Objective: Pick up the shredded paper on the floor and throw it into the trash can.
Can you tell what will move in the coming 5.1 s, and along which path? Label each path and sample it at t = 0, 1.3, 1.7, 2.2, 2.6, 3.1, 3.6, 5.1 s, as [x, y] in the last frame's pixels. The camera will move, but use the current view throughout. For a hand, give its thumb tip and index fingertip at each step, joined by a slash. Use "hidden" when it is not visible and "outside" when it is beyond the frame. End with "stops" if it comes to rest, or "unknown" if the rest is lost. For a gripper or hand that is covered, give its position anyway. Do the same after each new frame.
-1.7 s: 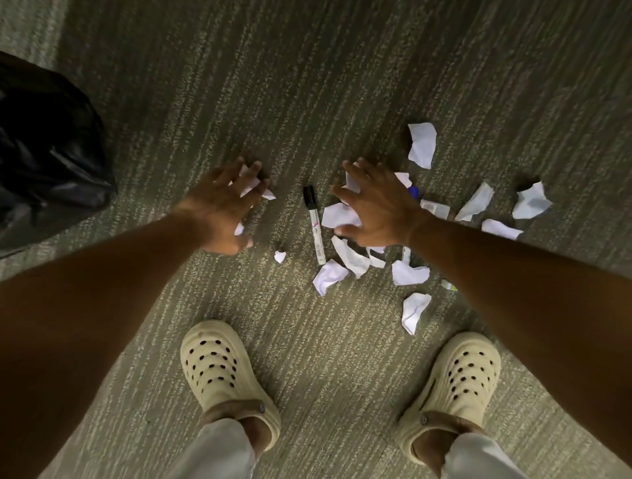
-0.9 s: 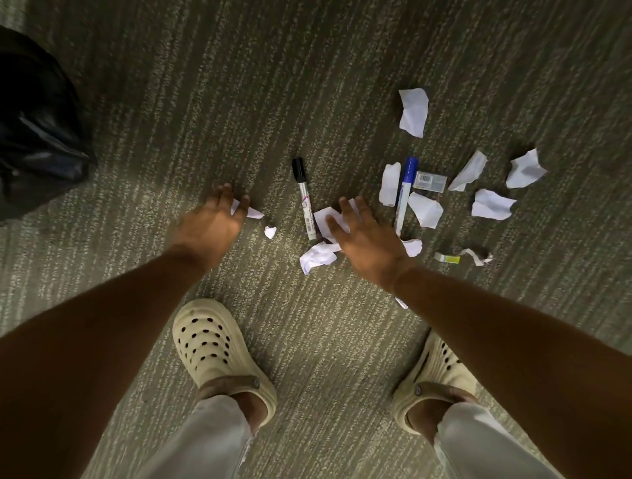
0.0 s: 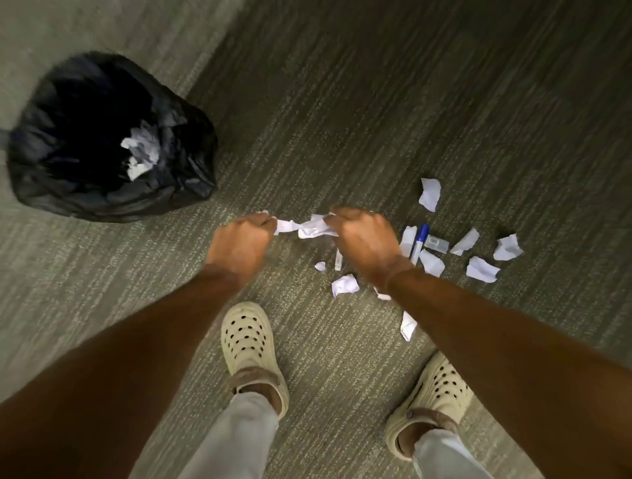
bunch of white paper scraps: [317, 227] [158, 149] [158, 149] hidden hidden hidden hidden hidden
bunch of white paper scraps: [345, 285] [345, 285] [345, 285] [345, 285] [350, 281] [378, 281] [390, 293] [426, 275]
large bunch of white paper scraps: [430, 194] [430, 194] [430, 194] [430, 194] [425, 189] [400, 234] [398, 240] [460, 270]
curled white paper strip: [381, 280] [381, 280] [381, 280] [381, 280] [381, 280] [381, 292] [387, 296] hidden
left hand: [258, 239]/[271, 219] [121, 177]/[59, 135] [168, 187]/[131, 135] [346, 280]/[346, 234] [343, 297]/[360, 273] [361, 288]/[389, 272] [378, 291]/[387, 287] [433, 317]/[446, 278]
right hand: [339, 227]/[324, 213] [124, 174]/[99, 123] [169, 175]/[159, 133] [389, 227]/[403, 194] [391, 217]/[414, 181] [405, 260]/[388, 236] [409, 255]/[398, 239] [461, 291]/[459, 261]

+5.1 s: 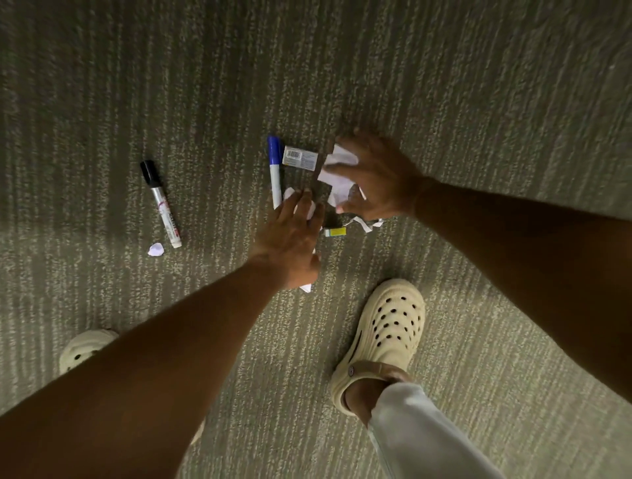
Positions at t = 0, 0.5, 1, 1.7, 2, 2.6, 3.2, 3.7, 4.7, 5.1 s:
bunch of white paper scraps: [299, 203] [297, 244] [289, 272] [252, 251] [172, 248] outside outside outside hidden hidden
large bunch of white paper scraps: [341, 178] [365, 197] [359, 212] [314, 203] [202, 206] outside outside outside hidden hidden
rounded white paper scrap: hidden hidden hidden hidden [214, 243] [198, 244] [198, 244] [198, 244] [200, 245] [203, 258]
left hand: [321, 255]/[321, 198] [320, 288]/[312, 215] [293, 285]/[308, 251] [249, 263]/[261, 261] [130, 250]/[151, 238] outside outside outside [154, 300]/[142, 241] [169, 278]/[179, 269]
right hand: [343, 207]/[332, 167] [362, 253]/[347, 188] [368, 222]/[352, 205] [318, 208]/[304, 192] [208, 212]/[194, 201] outside outside outside [218, 274]/[195, 233] [222, 254]/[210, 245]

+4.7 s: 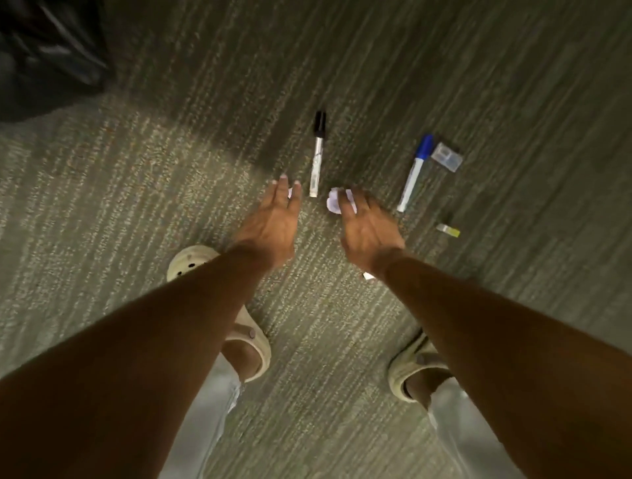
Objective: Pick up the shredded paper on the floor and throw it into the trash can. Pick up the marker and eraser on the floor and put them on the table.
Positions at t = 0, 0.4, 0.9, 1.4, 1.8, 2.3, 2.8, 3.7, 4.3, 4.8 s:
black-capped marker: [317, 154] [317, 154] [317, 154] [317, 154] [317, 154] [317, 154] [317, 154] [317, 154] [317, 154] [354, 154]
curled white paper strip: [368, 276] [368, 276] [382, 265] hidden hidden hidden hidden hidden hidden hidden
rounded white paper scrap: [340, 201] [334, 214] [384, 208] [379, 219] [361, 199] outside hidden hidden hidden hidden
left hand: [284, 236]/[297, 180] [301, 222]/[303, 217] [364, 282]/[381, 268] [358, 282]/[365, 274] [323, 234]/[334, 222] outside outside [192, 158]/[145, 43] [350, 198]/[345, 141] [341, 172]/[351, 126]
right hand: [349, 232]/[342, 190] [358, 216]/[344, 205] [414, 212]/[394, 196] [408, 222]/[389, 210] [397, 204]/[375, 187] outside outside [245, 162]/[230, 59] [413, 234]/[430, 181] [424, 220]/[442, 164]

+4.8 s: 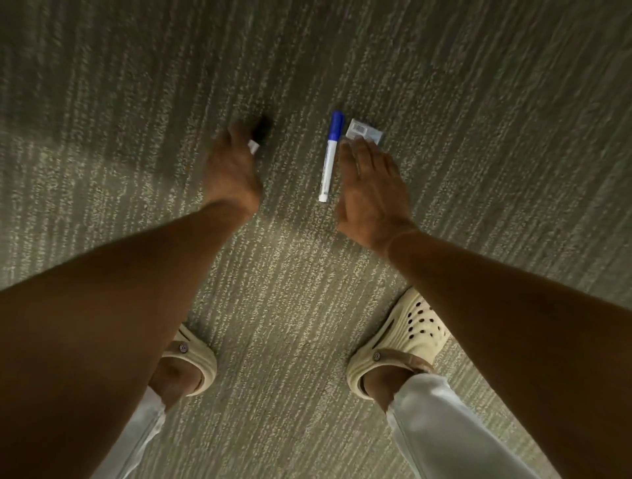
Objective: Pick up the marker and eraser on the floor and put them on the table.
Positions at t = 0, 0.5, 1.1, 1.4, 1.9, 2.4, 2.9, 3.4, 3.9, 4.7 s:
black-capped marker: [252, 147] [344, 159] [306, 158] [297, 189] [288, 201] [269, 188] [182, 150] hidden hidden hidden
blue-capped marker: [330, 156] [346, 145] [303, 171] [291, 196] [303, 212] [289, 203] [230, 189] hidden hidden hidden
left hand: [242, 169]/[240, 117] [338, 166]/[335, 149] [316, 169]/[303, 150] [306, 197]/[296, 184] [297, 201]/[310, 174] [284, 194]/[302, 140] [224, 172]/[267, 54] unknown
right hand: [343, 208]/[349, 144] [369, 166]/[370, 114] [376, 166]/[368, 141] [364, 211]/[374, 194] [377, 221]/[364, 193] [372, 207]/[353, 169] [368, 162]/[349, 87] unknown

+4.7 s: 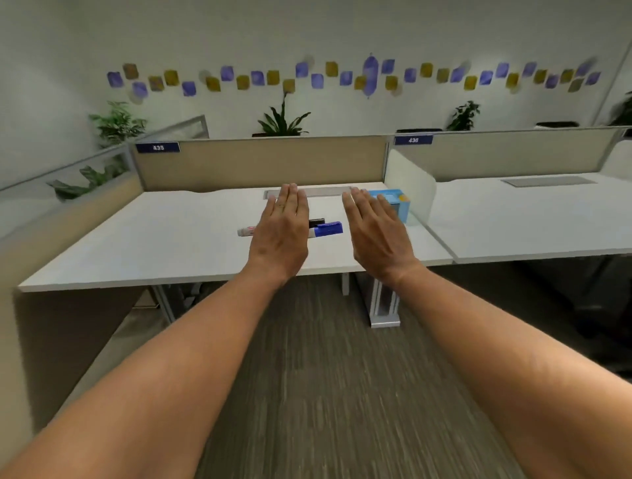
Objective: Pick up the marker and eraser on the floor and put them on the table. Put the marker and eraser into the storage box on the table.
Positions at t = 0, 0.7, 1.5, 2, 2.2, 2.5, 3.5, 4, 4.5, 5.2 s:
black-capped marker: [281, 227] [321, 157] [347, 149] [362, 162] [360, 168] [358, 172] [341, 192] stops
blue-capped marker: [302, 233] [335, 162] [358, 152] [371, 164] [368, 170] [366, 174] [349, 194] stops
left hand: [296, 223]/[299, 183] [328, 149]/[335, 113] [354, 146]/[360, 120] [367, 160]/[372, 140] [366, 167]/[369, 148] [364, 172]/[367, 154] [348, 193]/[347, 177] stops
right hand: [360, 228]/[350, 194] [383, 155]/[375, 122] [395, 146]/[387, 123] [401, 159]/[393, 141] [396, 166]/[390, 150] [388, 174]/[385, 160] [370, 200]/[366, 194] [370, 202]/[363, 199] [369, 195]/[364, 193] [368, 199]/[366, 194]

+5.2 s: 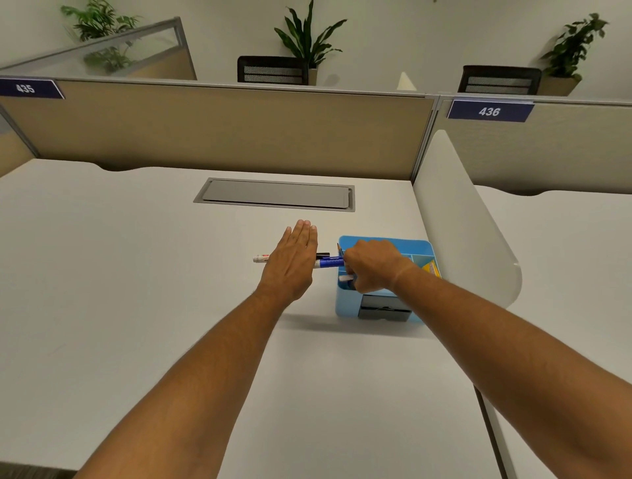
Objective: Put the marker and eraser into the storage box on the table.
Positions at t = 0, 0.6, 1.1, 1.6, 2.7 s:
black-capped marker: [292, 258] [335, 234] [336, 242] [349, 233] [383, 216]
blue-capped marker: [309, 264] [334, 242] [346, 232] [340, 238] [376, 218]
left hand: [309, 261]/[312, 223] [336, 243]/[337, 202] [367, 236]/[368, 213] [373, 253]/[368, 234] [348, 255]/[330, 208]
right hand: [349, 279]/[349, 262] [340, 250]/[345, 219] [344, 217]/[343, 210] [347, 213]/[348, 204] [377, 210]/[378, 205]

